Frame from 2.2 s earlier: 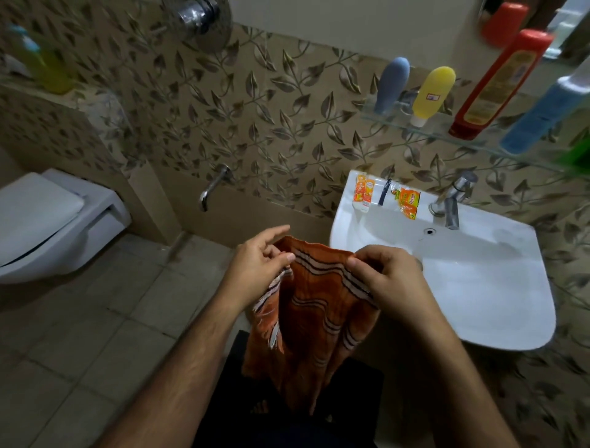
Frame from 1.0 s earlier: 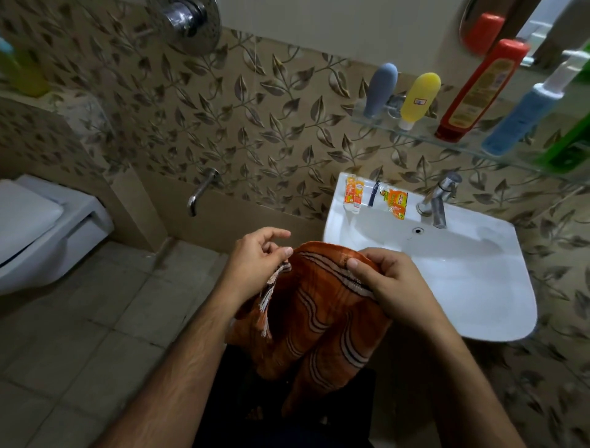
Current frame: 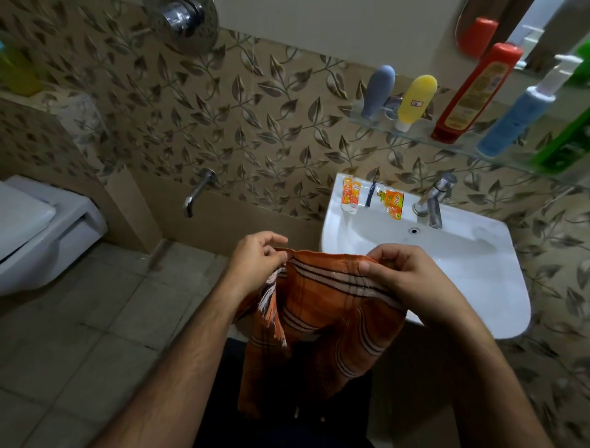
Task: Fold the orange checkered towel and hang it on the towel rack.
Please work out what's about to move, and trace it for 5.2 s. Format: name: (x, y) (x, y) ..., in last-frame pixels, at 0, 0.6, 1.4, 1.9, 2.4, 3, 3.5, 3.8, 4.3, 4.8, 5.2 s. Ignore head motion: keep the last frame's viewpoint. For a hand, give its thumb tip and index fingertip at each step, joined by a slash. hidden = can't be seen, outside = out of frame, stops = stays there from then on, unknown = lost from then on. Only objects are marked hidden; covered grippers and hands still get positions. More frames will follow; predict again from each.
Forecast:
orange checkered towel: (318, 323) (309, 336) (321, 330) (304, 338) (323, 332) (310, 335) (319, 333) (311, 345) (320, 330) (311, 332) (306, 323)
left hand: (290, 255)/(289, 244) (308, 260)/(314, 260) (290, 253)/(294, 255) (311, 271)/(321, 254) (292, 257)/(297, 254) (308, 264)/(311, 263) (302, 262)/(305, 241) (327, 274)/(334, 270) (302, 257)/(306, 256) (294, 257)/(299, 255) (300, 257)/(305, 257)
right hand: (354, 263)/(358, 272) (325, 270)/(331, 277) (360, 290)/(375, 300) (316, 267)/(318, 275) (351, 268)/(355, 279) (330, 273)/(341, 288) (348, 272)/(357, 281) (331, 270)/(336, 277) (364, 298)/(375, 296) (359, 292)/(348, 285) (353, 286)/(346, 275)

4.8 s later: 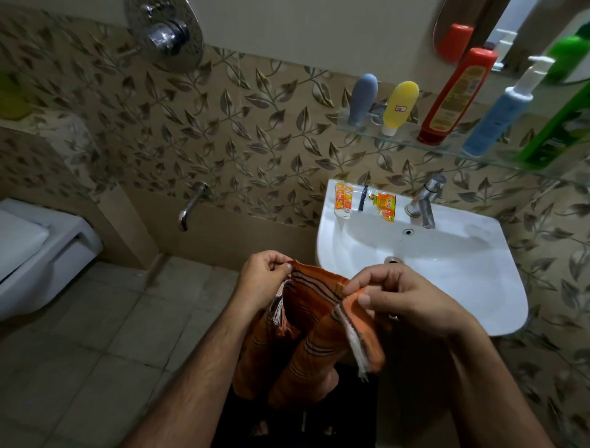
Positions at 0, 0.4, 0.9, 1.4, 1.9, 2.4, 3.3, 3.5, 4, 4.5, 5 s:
orange checkered towel: (309, 342) (303, 333) (303, 347) (312, 358) (289, 357) (291, 339) (286, 347) (277, 349) (262, 346) (268, 352) (265, 315)
left hand: (289, 266)/(294, 264) (295, 266)/(300, 266) (306, 287)/(307, 268) (303, 289)/(314, 263) (295, 286)/(295, 283) (284, 265)/(296, 272) (287, 275)/(299, 272) (273, 269)/(285, 272) (265, 253)/(267, 260) (242, 225)/(242, 230) (205, 187)/(210, 194)
right hand: (353, 299)/(342, 292) (347, 293)/(340, 282) (363, 254)/(369, 265) (304, 301)/(314, 302) (300, 286)/(311, 289) (299, 278)/(309, 287) (284, 276)/(295, 285) (272, 290)/(282, 289) (261, 309)/(262, 254) (241, 321)/(243, 285) (278, 287)/(272, 286)

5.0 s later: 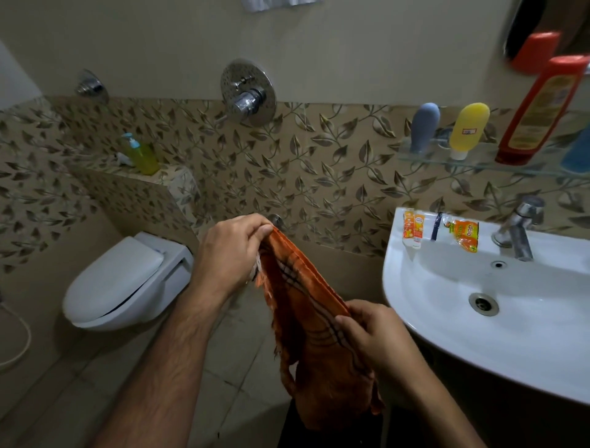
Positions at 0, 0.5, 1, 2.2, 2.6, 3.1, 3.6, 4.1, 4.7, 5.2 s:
orange checkered towel: (318, 342) (320, 323) (298, 321) (312, 342) (338, 354) (374, 362) (339, 338) (335, 331) (336, 332) (370, 353)
left hand: (268, 222)/(272, 228) (272, 213)/(276, 217) (255, 203)/(260, 209) (285, 286)/(263, 285) (292, 293)/(272, 298) (362, 316)/(352, 270) (341, 277)/(343, 279) (303, 253)/(306, 255) (292, 262)/(292, 266) (324, 297)/(305, 276)
right hand: (332, 315)/(327, 314) (358, 300)/(354, 299) (338, 344)/(339, 349) (380, 332)/(392, 346) (404, 334)/(416, 347) (370, 310)/(378, 319) (382, 342)/(381, 330) (376, 311)/(381, 313) (397, 315)/(396, 323) (382, 281)/(385, 296)

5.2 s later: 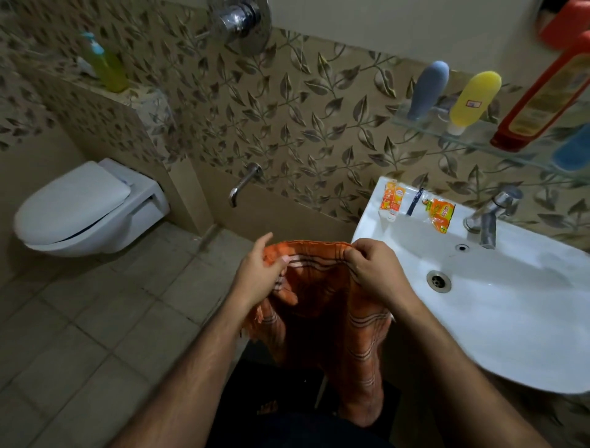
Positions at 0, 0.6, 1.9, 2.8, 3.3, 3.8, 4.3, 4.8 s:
orange checkered towel: (323, 314) (302, 309) (307, 293) (308, 315) (327, 308) (335, 317) (315, 312) (338, 318)
left hand: (288, 255)/(273, 231) (313, 256)/(312, 259) (275, 221)/(266, 208) (328, 260)/(321, 240) (308, 242)/(312, 241) (309, 224)/(313, 234) (321, 227)/(331, 232) (335, 229)/(334, 226)
right hand: (349, 249)/(348, 263) (336, 289)/(344, 284) (361, 280)/(360, 244) (343, 277)/(345, 281) (343, 251)/(342, 259) (348, 256)/(347, 261) (328, 234)/(333, 255) (329, 228)/(337, 253)

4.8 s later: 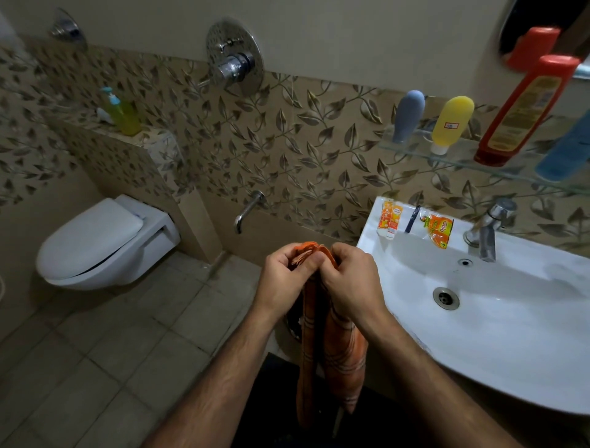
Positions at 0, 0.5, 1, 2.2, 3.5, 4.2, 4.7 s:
orange checkered towel: (330, 337) (312, 283) (306, 266) (264, 271) (261, 256) (289, 245) (309, 229)
left hand: (321, 250)/(322, 247) (297, 189)/(304, 193) (260, 167)/(266, 179) (185, 185)/(196, 198) (156, 163)/(166, 175) (197, 149)/(214, 162) (241, 195)/(269, 197)
right hand: (318, 250)/(327, 273) (322, 290)/(330, 287) (373, 266)/(390, 270) (373, 256)/(368, 261) (353, 165)/(344, 174) (312, 122)/(299, 128) (338, 68)/(326, 85)

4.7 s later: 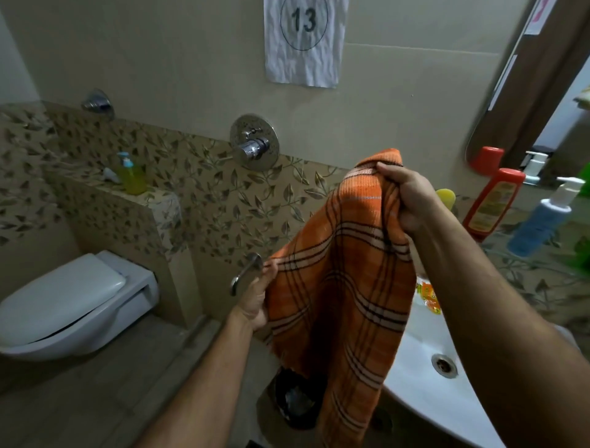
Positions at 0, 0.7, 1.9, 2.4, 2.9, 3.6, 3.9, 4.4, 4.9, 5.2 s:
orange checkered towel: (341, 291) (324, 265) (295, 260) (299, 263) (303, 265) (314, 286) (313, 287) (296, 284) (303, 282) (307, 283)
left hand: (278, 258)/(295, 260) (258, 215)/(271, 213) (173, 185)/(216, 199) unknown
right hand: (372, 168)/(359, 177) (400, 151)/(384, 159) (341, 177)/(339, 191) unknown

